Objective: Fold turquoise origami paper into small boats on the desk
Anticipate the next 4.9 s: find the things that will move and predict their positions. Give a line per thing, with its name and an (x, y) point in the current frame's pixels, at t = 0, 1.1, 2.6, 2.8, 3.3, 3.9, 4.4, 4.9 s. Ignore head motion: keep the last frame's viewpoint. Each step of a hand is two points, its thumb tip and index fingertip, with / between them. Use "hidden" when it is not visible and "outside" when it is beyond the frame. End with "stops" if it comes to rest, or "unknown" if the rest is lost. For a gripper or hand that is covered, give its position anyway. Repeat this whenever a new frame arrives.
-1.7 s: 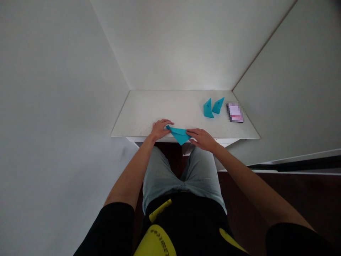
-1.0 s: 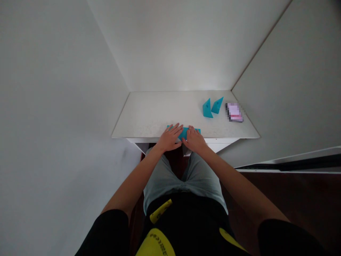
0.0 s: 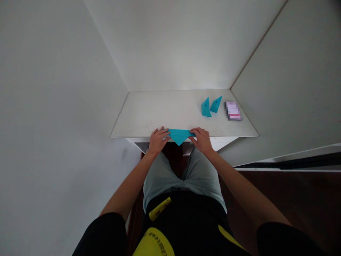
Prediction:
turquoise origami paper boat: (179, 136) (180, 128) (185, 124) (184, 124) (184, 122) (180, 119) (177, 123) (177, 125)
left hand: (169, 137)/(171, 133) (170, 138)/(172, 134) (180, 131)/(178, 126) (181, 132)/(179, 124) (177, 122)/(179, 122) (175, 116)/(179, 118) (173, 125)/(168, 114) (176, 133)/(176, 126)
right hand: (189, 135)/(189, 132) (191, 135)/(190, 130) (190, 122)/(190, 119) (190, 121)/(190, 120) (186, 126)/(187, 117) (183, 130)/(181, 119) (189, 124)/(184, 121) (183, 130)/(180, 126)

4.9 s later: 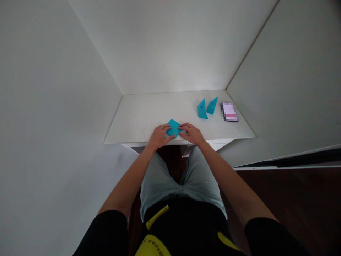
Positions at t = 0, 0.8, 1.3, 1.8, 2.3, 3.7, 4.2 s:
turquoise origami paper boat: (174, 128) (175, 133) (174, 132) (175, 134) (179, 128) (180, 135) (175, 123)
left hand: (173, 136)/(172, 129) (169, 131)/(169, 128) (169, 132)/(174, 127) (164, 137)/(170, 132) (173, 131)/(172, 131) (178, 142)/(178, 133) (172, 123)/(173, 125)
right hand: (179, 134)/(177, 129) (182, 129)/(180, 125) (172, 140)/(170, 131) (181, 144)/(179, 130) (186, 132)/(187, 132) (186, 142)/(184, 131) (193, 125)/(189, 122)

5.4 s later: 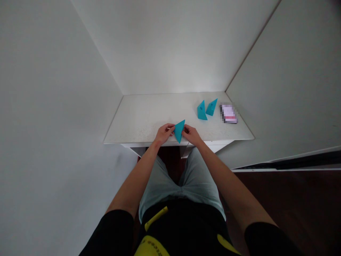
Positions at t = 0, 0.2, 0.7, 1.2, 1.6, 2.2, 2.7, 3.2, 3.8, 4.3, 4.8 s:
left hand: (176, 126)/(175, 126) (179, 131)/(177, 128) (178, 133)/(176, 126) (173, 128)/(175, 124) (173, 128)/(175, 127) (175, 126)/(175, 128) (166, 119)/(166, 123) (176, 129)/(173, 126) (168, 121)/(169, 126) (164, 120)/(165, 125) (165, 120)/(167, 124)
right hand: (180, 131)/(179, 130) (179, 131)/(179, 130) (179, 130)/(179, 128) (181, 129)/(180, 125) (183, 129)/(181, 129) (179, 127)/(180, 131) (189, 120)/(190, 124) (186, 123)/(188, 125) (186, 123)/(185, 134) (199, 118)/(192, 117) (196, 129)/(192, 123)

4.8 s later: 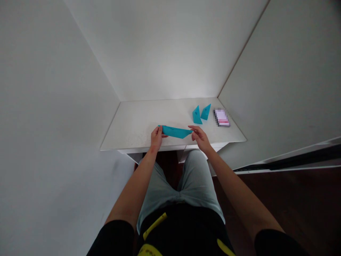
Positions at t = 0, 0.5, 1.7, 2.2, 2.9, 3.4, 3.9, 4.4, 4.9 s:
turquoise origami paper boat: (176, 132) (175, 137) (215, 124) stops
turquoise origami paper boat: (197, 115) (197, 115) (197, 115) (197, 115) (197, 115) (196, 116) (176, 120) (167, 107) (171, 114)
left hand: (162, 125)/(164, 129) (165, 126)/(167, 127) (171, 131)/(170, 132) (171, 131)/(170, 133) (172, 131)/(170, 133) (172, 131)/(170, 133) (169, 126)/(166, 124) (163, 103)/(162, 106) (169, 106)/(168, 108)
right hand: (192, 133)/(188, 127) (187, 145)/(188, 146) unknown

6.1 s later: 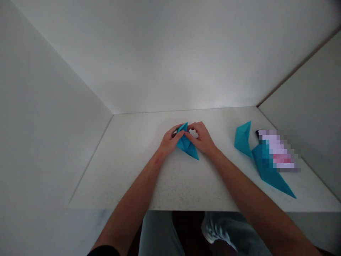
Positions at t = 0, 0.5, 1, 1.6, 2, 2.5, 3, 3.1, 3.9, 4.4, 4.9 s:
turquoise origami paper boat: (186, 142) (186, 138) (185, 135) (189, 132) (188, 129) (188, 133) (194, 137) (193, 137) (188, 143) (186, 141) (185, 140)
left hand: (185, 131)/(184, 126) (185, 131)/(182, 125) (186, 139)/(183, 121) (180, 132)/(183, 130) (184, 134)/(180, 124) (182, 127)/(183, 126) (188, 134)/(185, 128) (186, 134)/(183, 125) (184, 134)/(184, 129) (180, 126)/(178, 128) (175, 124)/(173, 126)
right hand: (185, 133)/(186, 132) (192, 125)/(192, 130) (194, 123)/(196, 131) (205, 119)/(207, 126) (191, 126)/(191, 123) (194, 122)/(191, 116) (196, 125)/(195, 122) (193, 127)/(193, 124) (188, 130)/(187, 130) (187, 128)/(191, 133) (190, 128)/(188, 128)

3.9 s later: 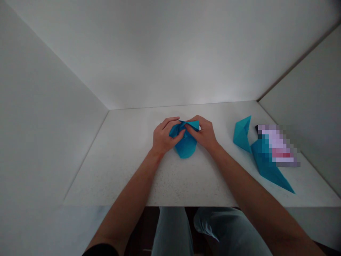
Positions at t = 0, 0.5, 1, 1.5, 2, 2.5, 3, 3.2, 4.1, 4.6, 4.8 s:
turquoise origami paper boat: (185, 139) (183, 137) (182, 136) (182, 130) (186, 127) (187, 124) (189, 131) (181, 125) (181, 123) (175, 123) (181, 126)
left hand: (181, 129)/(181, 125) (177, 121)/(175, 123) (172, 119)/(170, 121) (159, 113)/(157, 115) (177, 129)/(172, 115) (172, 117)/(175, 120) (182, 123)/(183, 123) (176, 118)/(178, 118) (155, 118)/(154, 121) (152, 122)/(146, 119) (164, 124)/(158, 115)
right hand: (185, 125)/(184, 126) (185, 123)/(188, 128) (188, 124)/(185, 123) (193, 116)/(192, 118) (198, 113)/(197, 114) (205, 109)/(202, 107) (186, 125)/(185, 114) (185, 123)/(185, 114) (206, 111)/(207, 111) (203, 124)/(201, 117) (207, 126)/(205, 121)

